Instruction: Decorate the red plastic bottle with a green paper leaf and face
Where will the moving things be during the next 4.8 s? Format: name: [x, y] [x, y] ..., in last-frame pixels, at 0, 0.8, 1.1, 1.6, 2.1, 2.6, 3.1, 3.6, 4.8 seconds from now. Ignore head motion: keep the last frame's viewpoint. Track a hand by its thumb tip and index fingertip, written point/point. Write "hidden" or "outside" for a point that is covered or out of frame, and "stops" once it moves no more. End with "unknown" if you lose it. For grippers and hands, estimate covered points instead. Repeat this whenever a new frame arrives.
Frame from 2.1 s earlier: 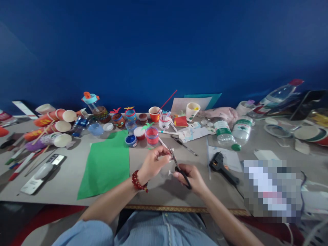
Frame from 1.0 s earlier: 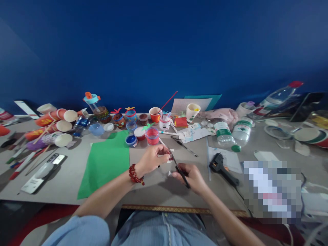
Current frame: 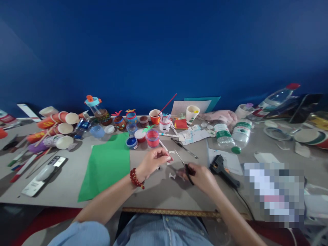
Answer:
black-handled scissors: [186, 167] [183, 170] [186, 181] stops
small paper eye: [171, 159] [165, 164] [165, 165] [165, 164] [169, 155] [168, 153] [165, 154] [164, 154] [162, 156]
red plastic bottle with green leaf: [152, 139] [152, 139] [152, 139] [152, 139] [152, 139] [152, 139] [158, 150] [159, 152] [160, 152]
left hand: [171, 157]/[170, 158] [164, 160]/[162, 161] [164, 162]/[162, 164] [164, 164]/[161, 166] [153, 148]/[146, 137] [156, 144]/[149, 134] [158, 153]/[158, 145] [159, 155]/[160, 148] [158, 156]/[157, 144]
right hand: [180, 172]/[189, 177] [192, 174]/[191, 167] [180, 168]/[181, 169] [166, 163]/[168, 166] [168, 153]/[171, 154] [168, 153]/[170, 154] [166, 154]/[169, 155] [165, 153]/[167, 154] [164, 154]/[166, 156]

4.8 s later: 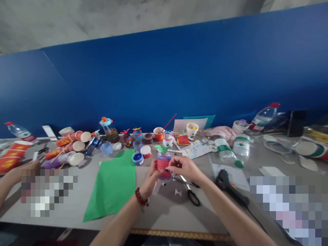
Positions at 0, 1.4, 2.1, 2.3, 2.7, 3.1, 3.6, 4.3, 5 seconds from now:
small paper eye: [167, 169] [164, 167] [167, 172] [167, 172] [170, 170] [172, 173] [174, 177] [173, 177] [170, 175]
red plastic bottle with green leaf: [165, 166] [164, 166] [158, 162] [156, 161] [158, 158] stops
black hot glue gun: [228, 184] [228, 184] [228, 184] [228, 184] [228, 184] [228, 184] [228, 184] [225, 185] [236, 180]
right hand: [169, 167]/[170, 169] [167, 166]/[168, 168] [171, 170]/[170, 171] [170, 171]/[169, 171] [172, 168]/[173, 169] [174, 170]/[175, 172] [177, 175]/[178, 178] [211, 182]/[211, 177] [235, 184]/[231, 179]

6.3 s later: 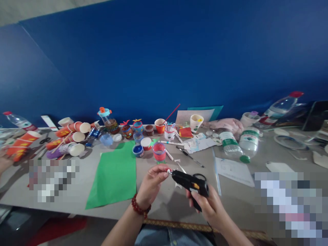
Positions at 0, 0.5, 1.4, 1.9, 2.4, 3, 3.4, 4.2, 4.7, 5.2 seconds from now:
small paper eye: [169, 171] [168, 170] [167, 170] hidden hidden hidden hidden [146, 168] [146, 168] [154, 169]
black hot glue gun: [191, 184] [191, 184] [196, 182] [196, 177] [193, 172] [183, 159] [186, 155] [192, 159] [191, 161] [189, 162]
left hand: [169, 173]/[168, 170] [168, 172]/[167, 169] [167, 171]/[166, 168] [158, 172]/[161, 172] [160, 170]/[164, 168] [178, 151]/[187, 145] [169, 147]/[172, 148] [142, 162]/[144, 163] [145, 167]/[145, 170] [152, 166]/[152, 170]
right hand: [190, 189]/[188, 197] [189, 189]/[189, 196] [194, 184]/[186, 187] [195, 178]/[188, 182] [191, 173]/[185, 179] [180, 164]/[178, 168] [184, 159]/[182, 164] [188, 163]/[186, 168] [186, 164]/[185, 169] [185, 166]/[184, 172]

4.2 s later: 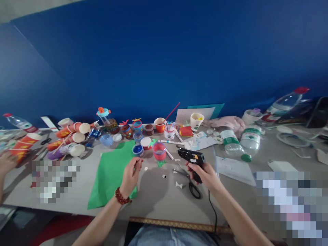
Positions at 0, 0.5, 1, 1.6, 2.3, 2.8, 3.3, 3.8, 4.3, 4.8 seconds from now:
small paper eye: [146, 169] [147, 168] [155, 169] [156, 171] [152, 175] hidden hidden hidden [150, 177] [150, 177]
black hot glue gun: [193, 159] [192, 161] [190, 162] [188, 164] [185, 167] [181, 179] [182, 180] [184, 180] [201, 170] [191, 166]
left hand: [142, 162]/[144, 163] [145, 167]/[146, 170] [152, 166]/[153, 169] [147, 169]/[150, 174] [150, 171]/[153, 172] [146, 164]/[150, 171] [144, 150]/[149, 167] [143, 151]/[148, 167] [146, 175]/[150, 173] [177, 171]/[181, 165]
right hand: [188, 163]/[186, 168] [187, 164]/[186, 169] [185, 166]/[185, 172] [184, 168]/[183, 173] [181, 171]/[180, 175] [174, 187]/[171, 187] unknown

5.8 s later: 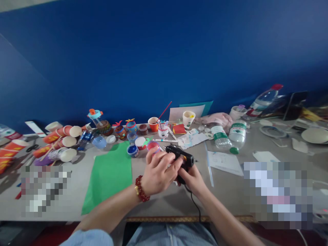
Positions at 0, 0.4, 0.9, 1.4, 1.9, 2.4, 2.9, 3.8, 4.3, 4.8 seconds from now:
black hot glue gun: [182, 159] [182, 159] [183, 159] [184, 157] [176, 156] stops
left hand: [177, 168]/[183, 160] [175, 166]/[183, 159] [174, 163]/[183, 159] [167, 166]/[167, 164] [180, 168]/[178, 161] [181, 167]/[179, 159] [180, 165]/[179, 159] [180, 166]/[179, 164] stops
right hand: [174, 166]/[176, 168] [173, 167]/[176, 170] [174, 165]/[175, 168] [178, 162]/[173, 161] [185, 158]/[186, 145] [183, 152]/[186, 141] [182, 151]/[184, 139] stops

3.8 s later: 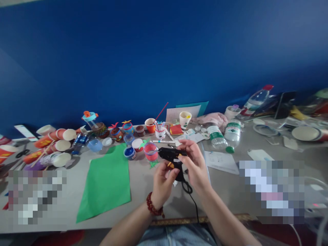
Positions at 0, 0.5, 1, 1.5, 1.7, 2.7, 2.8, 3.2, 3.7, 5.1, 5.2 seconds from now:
black hot glue gun: [173, 158] [173, 158] [173, 158] [172, 158] [172, 158] [173, 158] [173, 158] [172, 157] [174, 158] [182, 174] [181, 176]
translucent glue stick: [206, 167] [206, 167] [206, 167] [206, 167] [206, 167] [206, 167] [206, 167] [206, 167] [207, 166] [197, 139] [201, 140]
left hand: [177, 168]/[176, 165] [178, 168]/[177, 165] [178, 168]/[175, 164] [176, 168]/[174, 164] [175, 169]/[173, 164] [176, 169]/[175, 164] [176, 169]/[175, 164] [174, 166]/[174, 161] [177, 167]/[176, 163] [184, 184]/[184, 170] [182, 188]/[184, 173]
right hand: [181, 155]/[181, 143] [180, 154]/[180, 142] [179, 153]/[180, 142] [178, 155]/[178, 144] [177, 155]/[178, 144] [179, 154]/[179, 142] [179, 155]/[178, 142] [201, 147]/[201, 147] [204, 158]/[206, 159] [190, 166]/[190, 166] [191, 162]/[190, 163]

